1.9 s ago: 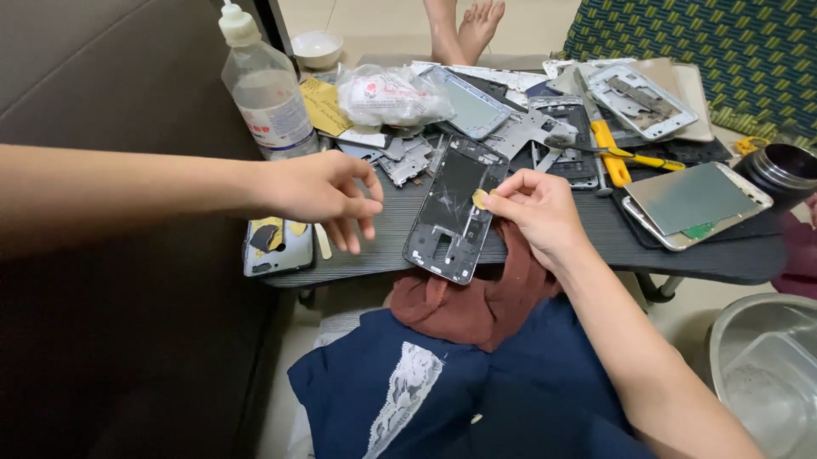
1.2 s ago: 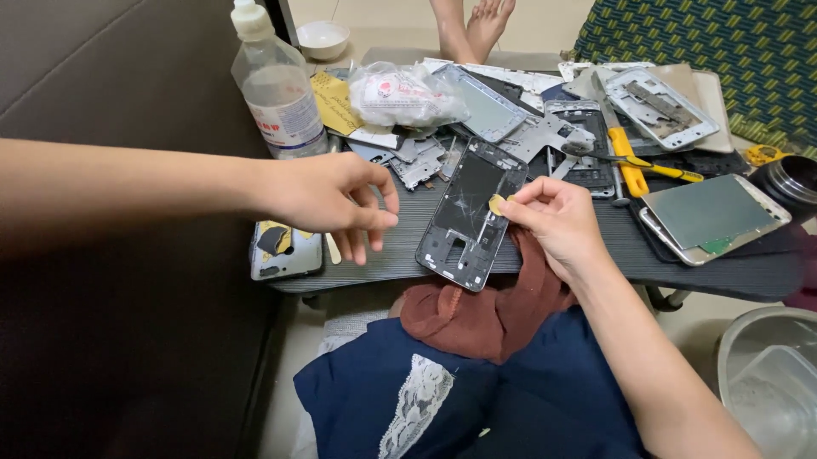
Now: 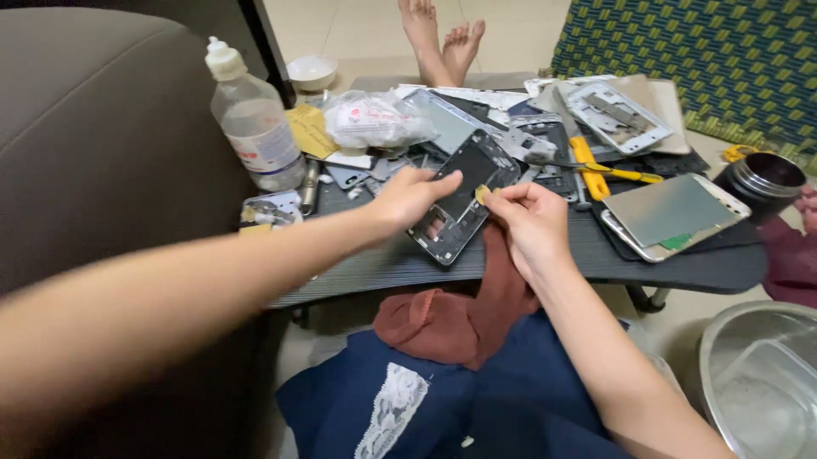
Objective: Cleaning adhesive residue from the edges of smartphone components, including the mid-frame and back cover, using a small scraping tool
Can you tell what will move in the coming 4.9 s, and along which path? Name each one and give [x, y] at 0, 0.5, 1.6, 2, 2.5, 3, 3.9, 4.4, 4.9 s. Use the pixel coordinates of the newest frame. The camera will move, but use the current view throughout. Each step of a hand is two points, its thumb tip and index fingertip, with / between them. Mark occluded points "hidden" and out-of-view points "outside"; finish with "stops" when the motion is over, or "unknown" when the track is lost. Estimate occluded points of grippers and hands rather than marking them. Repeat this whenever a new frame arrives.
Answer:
black smartphone housing: [465, 196] [471, 198] [461, 191] [454, 183] [453, 181] [461, 198] [456, 185] [455, 200] [438, 202]
small yellow scraping piece: [483, 194] [478, 189] [479, 165] [461, 174] [463, 178] [459, 185] [477, 167] [496, 154] [489, 160]
left hand: [459, 172]/[450, 195] [457, 196]/[456, 204] [453, 195]/[451, 195] [440, 185]/[441, 178] [434, 177]/[438, 176] [445, 182]/[448, 191] [413, 165]/[437, 177] [431, 173]/[466, 182] [420, 159]/[460, 179]
right hand: [484, 194]/[498, 196] [477, 192]/[490, 190] [483, 162]/[492, 162] [466, 171]/[476, 168] [464, 174]/[474, 168] [458, 177]/[472, 168] [483, 161]/[491, 164] [503, 145]/[512, 149] [493, 147]/[502, 153]

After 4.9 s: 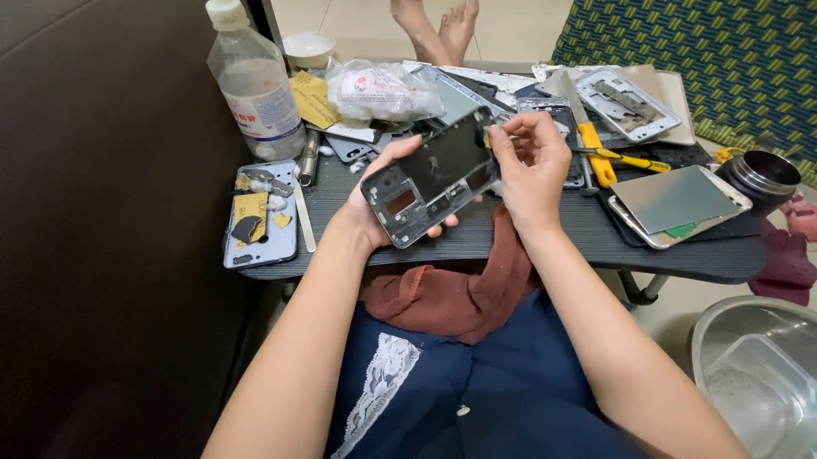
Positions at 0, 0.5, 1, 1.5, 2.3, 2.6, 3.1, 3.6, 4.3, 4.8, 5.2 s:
black smartphone housing: [433, 177] [425, 175] [428, 175] [427, 188] [444, 172] [424, 149] [440, 164] [432, 156] [428, 188] [409, 177] [412, 178]
small yellow scraping piece: [488, 138] [482, 143] [485, 140] [490, 140] [459, 154] [443, 190] [460, 167] [451, 180] [492, 150] [480, 154] [476, 158]
left hand: [418, 129]/[458, 155] [409, 124]/[458, 152] [408, 118]/[461, 153] [411, 126]/[465, 169] [425, 143]/[450, 152] [407, 143]/[423, 116] [416, 166]/[435, 134] [406, 145]/[434, 142] [402, 154]/[459, 170] [379, 118]/[451, 159] [383, 112]/[448, 160]
right hand: [493, 124]/[502, 131] [484, 130]/[495, 136] [489, 126]/[499, 132] [494, 123]/[501, 131] [462, 141]/[482, 152] [438, 183]/[454, 178] [455, 166]/[471, 167] [448, 176]/[463, 174] [494, 142]/[507, 153] [482, 147]/[501, 149] [475, 148]/[492, 155]

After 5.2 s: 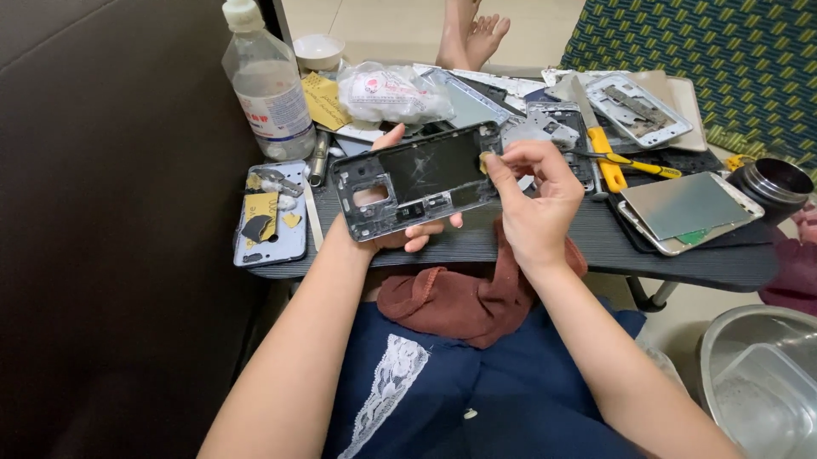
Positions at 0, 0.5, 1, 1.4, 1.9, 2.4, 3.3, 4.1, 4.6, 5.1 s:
black smartphone housing: [421, 181] [424, 186] [431, 189] [429, 191] [441, 203] [444, 196] [439, 168] [451, 218] [471, 141] [407, 137]
small yellow scraping piece: [485, 162] [496, 158] [510, 151] [506, 157] [514, 157] [552, 152] [458, 185] [480, 165] [532, 153] [509, 152]
left hand: [394, 116]/[458, 163] [410, 117]/[454, 168] [413, 118]/[462, 176] [414, 119]/[463, 178] [433, 141]/[471, 191] [436, 168]/[438, 179] [407, 130]/[444, 147] [438, 166]/[459, 196] [378, 117]/[441, 136] [348, 113]/[389, 122]
right hand: [484, 152]/[501, 158] [493, 150]/[508, 158] [512, 144]/[523, 154] [507, 145]/[519, 156] [509, 148]/[523, 154] [554, 139]/[561, 144] [443, 191]/[476, 149] [465, 167]/[474, 153] [519, 144]/[535, 144] [508, 144]/[514, 148]

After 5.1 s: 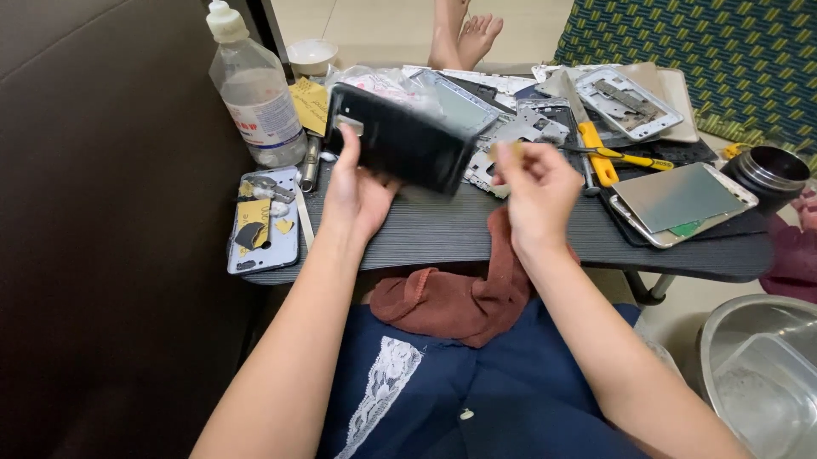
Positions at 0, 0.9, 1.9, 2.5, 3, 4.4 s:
black smartphone housing: [398, 139] [421, 199] [438, 215] [436, 207] [428, 180] [406, 194]
small yellow scraping piece: [500, 152] [429, 215] [446, 146] [447, 143] [442, 196] [429, 207]
left hand: [338, 118]/[381, 125] [382, 119]/[423, 151] [411, 143]/[431, 163] [400, 138]/[422, 160] [377, 127]/[408, 140] [370, 125]/[401, 146]
right hand: [499, 143]/[505, 147] [415, 235]/[455, 123] [420, 145]/[446, 153] [423, 138]/[432, 140] [423, 209]/[445, 161] [410, 220]/[421, 207]

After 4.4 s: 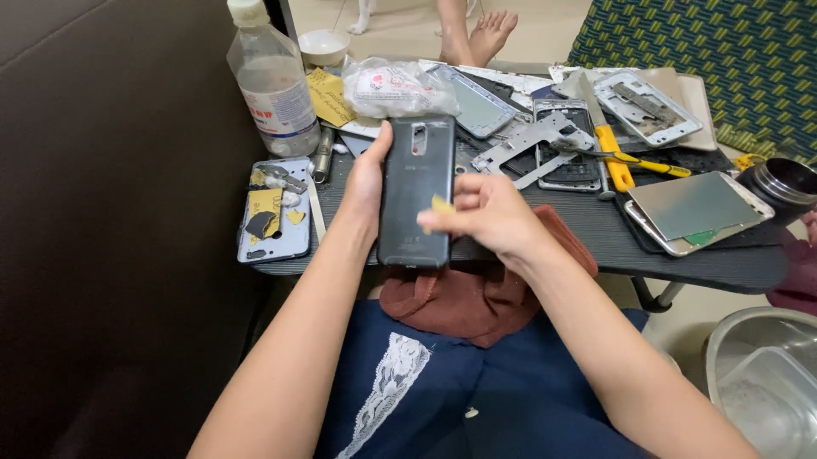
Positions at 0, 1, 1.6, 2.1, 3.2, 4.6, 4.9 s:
black smartphone housing: [417, 191] [431, 203] [451, 190] [441, 200] [445, 201] [430, 245] [428, 251]
small yellow scraping piece: [440, 205] [448, 215] [470, 180] [469, 182] [472, 183] [426, 208] [453, 166]
left hand: [384, 120]/[414, 142] [428, 140]/[450, 140] [469, 157]/[470, 170] [380, 228]/[354, 247] [353, 227]/[336, 232] [410, 237]/[399, 253] [410, 238]/[400, 252]
right hand: [421, 218]/[432, 205] [427, 226]/[437, 195] [450, 176]/[459, 179] [453, 183]/[459, 189] [456, 185]/[466, 194] [407, 213]/[437, 165] [434, 161]/[450, 192]

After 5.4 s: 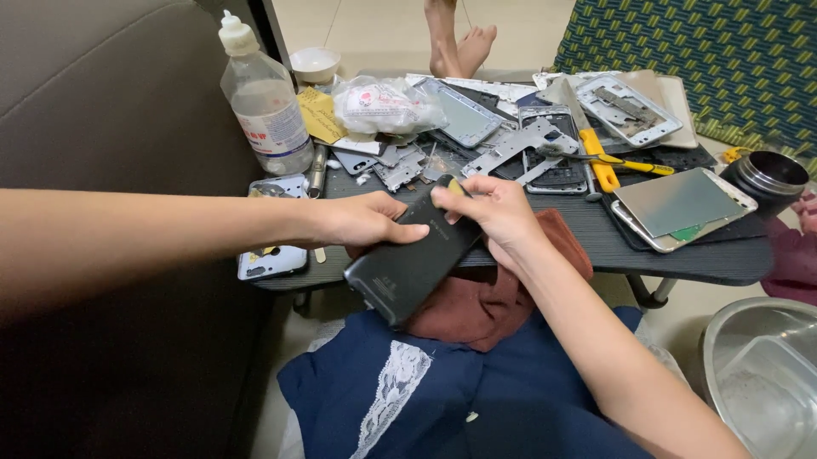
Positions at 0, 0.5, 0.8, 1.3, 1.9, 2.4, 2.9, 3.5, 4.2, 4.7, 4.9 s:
black smartphone housing: [417, 252] [423, 232] [441, 221] [405, 245] [401, 252] [393, 247] [395, 247] [396, 246] [442, 205] stops
small yellow scraping piece: [454, 187] hidden hidden hidden [431, 220] [425, 234] [436, 221] [433, 225] [488, 174] stops
left hand: [423, 233]/[402, 250] [428, 218]/[410, 186] [434, 262]/[428, 184] [414, 225]/[420, 214] [412, 258]/[419, 224] [404, 252]/[407, 231] [407, 250]/[408, 235] [407, 248]/[409, 232] [410, 216]/[395, 205] [397, 203]/[383, 196] [404, 204]/[391, 197]
right hand: [438, 192]/[450, 197] [470, 182]/[462, 169] [484, 173]/[468, 164] [435, 201]/[447, 194] [424, 228]/[434, 217] [429, 237]/[428, 223] [438, 220]/[441, 213] [435, 226]/[442, 220] [487, 171]/[493, 171] [491, 172]/[502, 170] [490, 172]/[503, 171]

